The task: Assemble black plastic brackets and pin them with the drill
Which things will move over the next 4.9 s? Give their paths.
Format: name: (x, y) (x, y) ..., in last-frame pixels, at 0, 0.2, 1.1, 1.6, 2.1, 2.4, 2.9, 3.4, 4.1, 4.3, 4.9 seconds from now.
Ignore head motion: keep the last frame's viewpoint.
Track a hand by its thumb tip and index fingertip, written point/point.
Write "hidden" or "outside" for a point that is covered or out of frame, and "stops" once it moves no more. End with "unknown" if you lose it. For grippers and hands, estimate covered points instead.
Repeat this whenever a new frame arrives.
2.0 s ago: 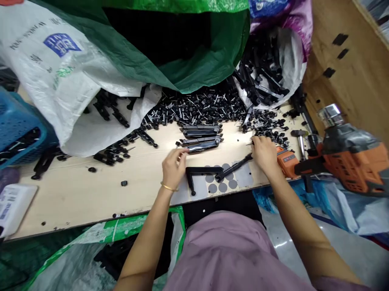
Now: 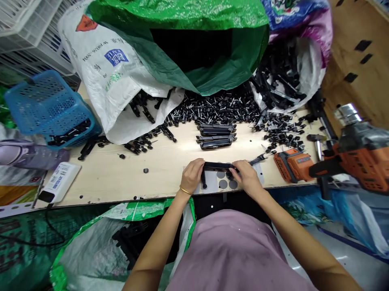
black hinged bracket assembly: (219, 167) (219, 166) (219, 167) (219, 167) (218, 169) (222, 168) (220, 170) (226, 166) (230, 174) (230, 178) (219, 237)
left hand: (201, 165)/(204, 161) (202, 168)/(205, 162) (207, 173)/(202, 166) (206, 172)/(203, 166) (208, 182)/(197, 169) (209, 179)/(199, 166) (206, 182)/(199, 168) (213, 197)/(221, 166) (221, 179)/(230, 160) (218, 182)/(230, 163) (230, 244)/(232, 239)
right hand: (233, 168)/(232, 166) (233, 168)/(232, 163) (233, 177)/(232, 164) (233, 175)/(231, 164) (217, 178)/(209, 166) (211, 173)/(201, 166) (219, 178)/(208, 169) (236, 174)/(233, 160) (238, 179)/(239, 161) (241, 185)/(240, 178) (261, 272)/(234, 228)

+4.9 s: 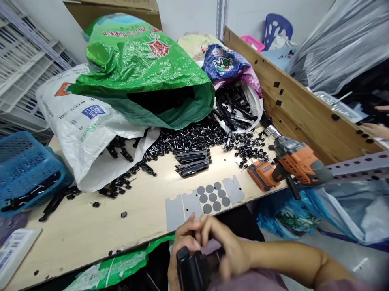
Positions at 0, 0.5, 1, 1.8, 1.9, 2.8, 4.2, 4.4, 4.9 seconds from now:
black hinged bracket assembly: (196, 268) (201, 197) (205, 189) (216, 184) (216, 185) (198, 178) stops
short black ball-end arm: hidden hidden hidden hidden hidden hidden (150, 167) (151, 164) (177, 197)
left hand: (199, 270)/(203, 265) (207, 203)/(202, 195) (210, 194)/(205, 189) (221, 189)/(213, 185) (220, 191)/(212, 183) (209, 184)/(206, 168) (154, 170)/(147, 166) (153, 170)/(150, 169) (176, 202)/(175, 197)
right hand: (223, 288)/(207, 253) (209, 203)/(212, 192) (223, 188)/(223, 181) (223, 187)/(221, 179) (225, 187)/(223, 179) (213, 165)/(212, 157) (204, 127)/(205, 122) (207, 119)/(208, 114) (231, 164)/(228, 157)

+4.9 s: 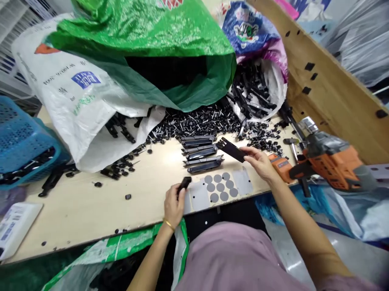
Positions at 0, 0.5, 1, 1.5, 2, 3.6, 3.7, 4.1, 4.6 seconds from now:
black plastic channel piece: (231, 150) (233, 188) (220, 184) (220, 187) (221, 187) (228, 188) (224, 184) (206, 196) (213, 198)
short black ball-end arm: (184, 185) (206, 188) (211, 186) (212, 185) (213, 186) hidden hidden (196, 217) (209, 231)
black forked plastic arm: hidden hidden hidden hidden hidden (244, 123) (243, 134) (233, 195) (238, 181)
left hand: (183, 190)/(181, 185) (209, 192)/(205, 187) (213, 188)/(211, 181) (215, 187)/(210, 179) (216, 188)/(214, 180) (227, 188)/(229, 187) (223, 187)/(223, 183) (213, 188)/(215, 186) (223, 196)/(218, 189)
right hand: (246, 156)/(242, 148) (239, 190)/(235, 181) (224, 191)/(220, 178) (225, 194)/(217, 178) (226, 194)/(217, 177) (241, 125)/(246, 128) unknown

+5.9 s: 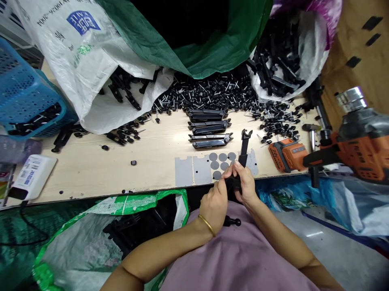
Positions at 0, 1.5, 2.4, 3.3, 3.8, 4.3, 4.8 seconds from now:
black plastic channel piece: (229, 192) (219, 164) (210, 164) stops
short black ball-end arm: (232, 221) (195, 164) (198, 174) (199, 176) (202, 174) stops
black forked plastic arm: (244, 150) (247, 160) (237, 165) (245, 163) (245, 161) (246, 161) (243, 161)
left hand: (223, 191)/(223, 183) (220, 167)/(222, 160) (159, 126)/(160, 122) (195, 164)/(199, 160) (200, 170)/(195, 157) (201, 168)/(197, 157) (209, 179)/(193, 164)
right hand: (236, 163)/(235, 175) (229, 171)/(226, 160) (244, 147)/(243, 146) (227, 164)/(225, 161) (234, 170)/(229, 160) (235, 168)/(227, 159) (210, 171)/(194, 162)

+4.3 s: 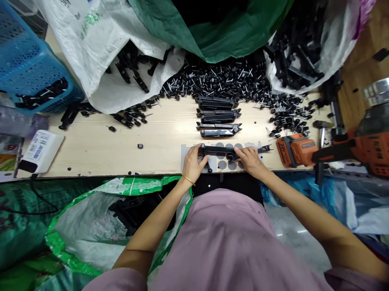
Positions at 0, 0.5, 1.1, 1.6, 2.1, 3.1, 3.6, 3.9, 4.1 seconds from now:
black plastic channel piece: (219, 150) (218, 153) (220, 151) (218, 151) (227, 152) (228, 186) (214, 212) (241, 208) (227, 160)
left hand: (207, 155)/(203, 145) (214, 167)/(199, 151) (207, 166)/(197, 150) (212, 166)/(200, 150) (210, 173)/(223, 150) (221, 189)/(231, 174) (218, 254)/(222, 208) (259, 236)/(249, 182) (245, 177)/(245, 154)
right hand: (240, 159)/(234, 149) (216, 159)/(201, 149) (216, 156)/(201, 150) (214, 157)/(200, 150) (242, 163)/(242, 151) (244, 202)/(250, 189) (243, 242)/(242, 233) unknown

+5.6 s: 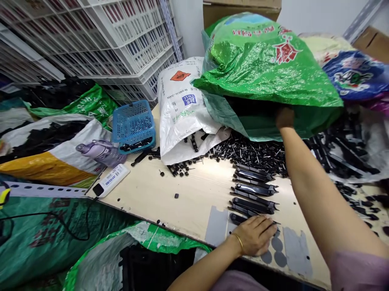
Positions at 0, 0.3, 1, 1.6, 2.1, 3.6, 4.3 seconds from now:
black plastic channel piece: hidden (288, 136) (311, 238) hidden hidden (297, 249) (298, 252)
right hand: (278, 110)/(279, 113) (293, 151)/(290, 147) (324, 269)/(315, 261) (269, 191)/(274, 176) (265, 173)/(257, 167) (295, 256)/(291, 234) (293, 257)/(290, 236)

